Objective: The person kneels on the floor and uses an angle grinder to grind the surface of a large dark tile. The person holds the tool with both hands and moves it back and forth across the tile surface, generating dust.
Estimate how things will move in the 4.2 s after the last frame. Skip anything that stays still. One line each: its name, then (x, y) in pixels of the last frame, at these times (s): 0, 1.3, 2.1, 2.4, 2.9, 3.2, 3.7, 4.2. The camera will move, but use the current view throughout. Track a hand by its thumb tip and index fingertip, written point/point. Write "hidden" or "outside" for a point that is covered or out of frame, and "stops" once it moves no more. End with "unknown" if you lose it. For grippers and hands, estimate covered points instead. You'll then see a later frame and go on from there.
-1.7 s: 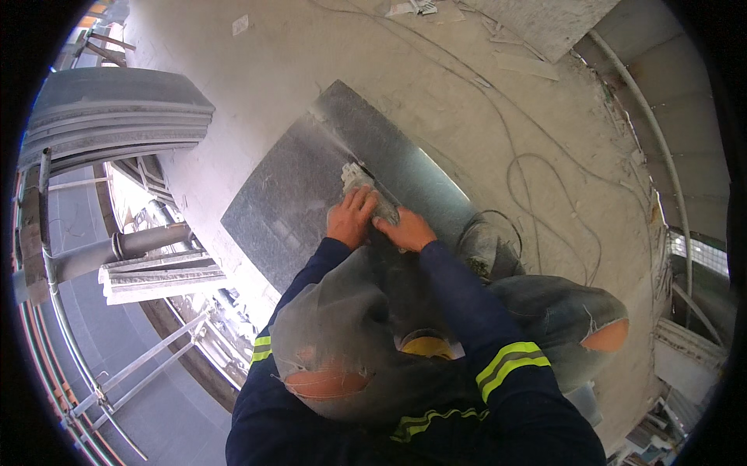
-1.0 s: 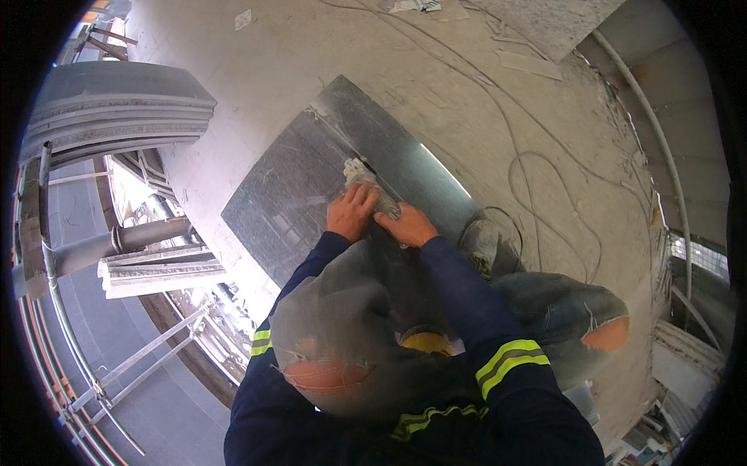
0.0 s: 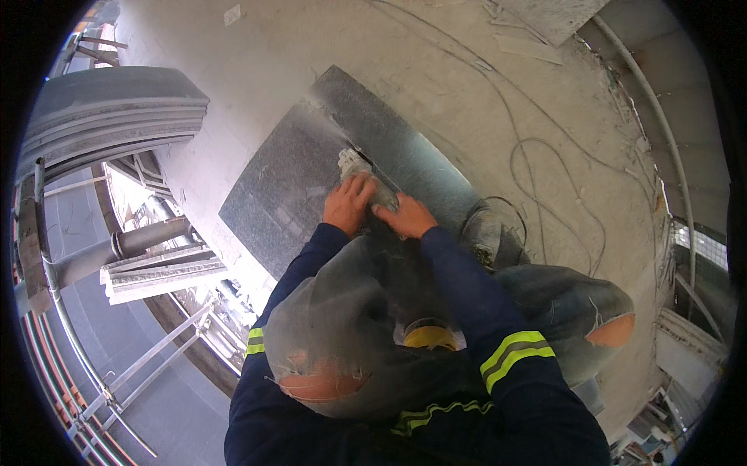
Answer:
dusty grey angle grinder with yellow label: (369, 182) (377, 188) (314, 149) (363, 107) (592, 129) (594, 144) (606, 168) (535, 208)
round yellow and black container used as a seat: (430, 337) (430, 337) (430, 337) (430, 337) (434, 338) (435, 339) (466, 358) (470, 356)
left hand: (362, 199)/(372, 182) (374, 208)/(383, 189) (297, 191)/(290, 169) (329, 292)/(324, 286) (379, 291)/(376, 285) (349, 323)/(347, 323) (370, 363)/(371, 366) (344, 302)/(344, 303)
right hand: (375, 209)/(395, 200) (384, 219)/(404, 210) (323, 189)/(348, 167) (374, 173)/(389, 139) (586, 232)/(595, 182) (590, 223)/(595, 184) (605, 244)/(613, 205) (551, 270)/(554, 233)

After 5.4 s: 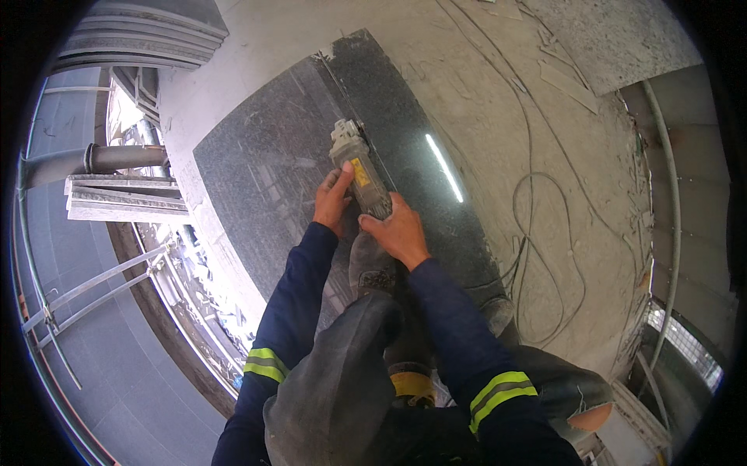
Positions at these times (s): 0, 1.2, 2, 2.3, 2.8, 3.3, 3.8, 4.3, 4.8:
dusty grey angle grinder with yellow label: (361, 172) (365, 177) (362, 167) (364, 171) (368, 179) (371, 183) (374, 188) (377, 193) (366, 169)
left hand: (346, 163)/(351, 166) (353, 166)/(358, 170) (360, 184)/(371, 161) (363, 187)/(374, 166) (368, 196)/(379, 175) (371, 202)/(383, 179) (372, 207)/(386, 186) (377, 214)/(389, 191) unknown
right hand: (364, 220)/(389, 197) (368, 221)/(388, 205) (362, 212)/(383, 196) (364, 217)/(382, 203) (368, 226)/(387, 210) (371, 230)/(389, 214) (375, 236)/(392, 221) (378, 242)/(395, 225) (366, 216)/(382, 201)

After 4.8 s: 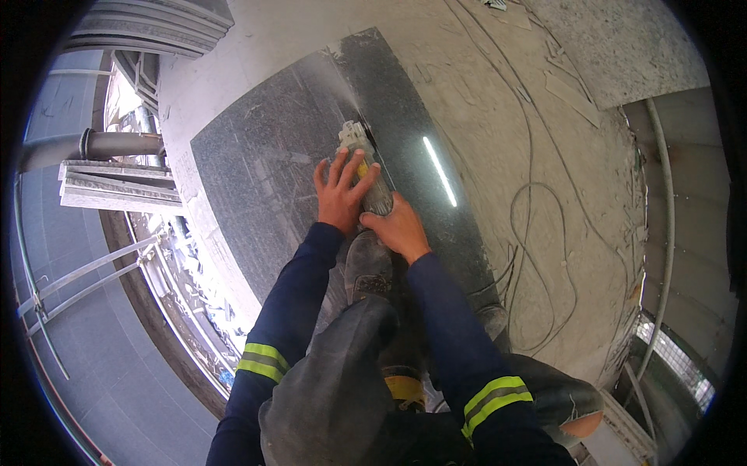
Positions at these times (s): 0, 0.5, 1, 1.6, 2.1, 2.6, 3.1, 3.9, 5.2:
dusty grey angle grinder with yellow label: (366, 170) (364, 168) (370, 179) (371, 183) (371, 182) (369, 176) (373, 184) (374, 184) (379, 196)
right hand: (365, 218)/(380, 203) (364, 214)/(383, 200) (368, 229)/(386, 213) (369, 231)/(388, 214) (368, 231)/(387, 216) (368, 222)/(385, 206) (369, 230)/(387, 215) (372, 229)/(389, 214) (377, 245)/(395, 228)

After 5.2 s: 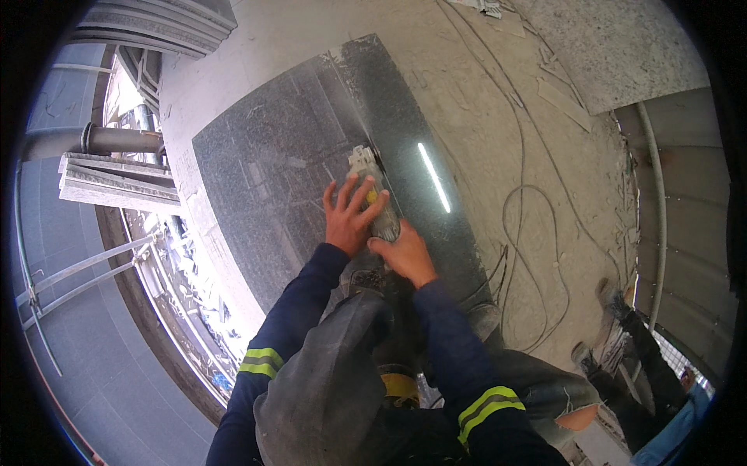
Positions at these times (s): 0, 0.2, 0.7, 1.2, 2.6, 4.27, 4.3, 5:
dusty grey angle grinder with yellow label: (375, 196) (368, 184) (374, 199) (370, 190) (376, 203) stops
left hand: (373, 215)/(386, 194) (364, 202)/(378, 180) (372, 217)/(386, 197) (367, 208)/(381, 187) (373, 221)/(387, 202) stops
right hand: (372, 243)/(390, 228) (367, 228)/(380, 215) (372, 246)/(389, 230) (367, 235)/(382, 224) (373, 249)/(391, 235) stops

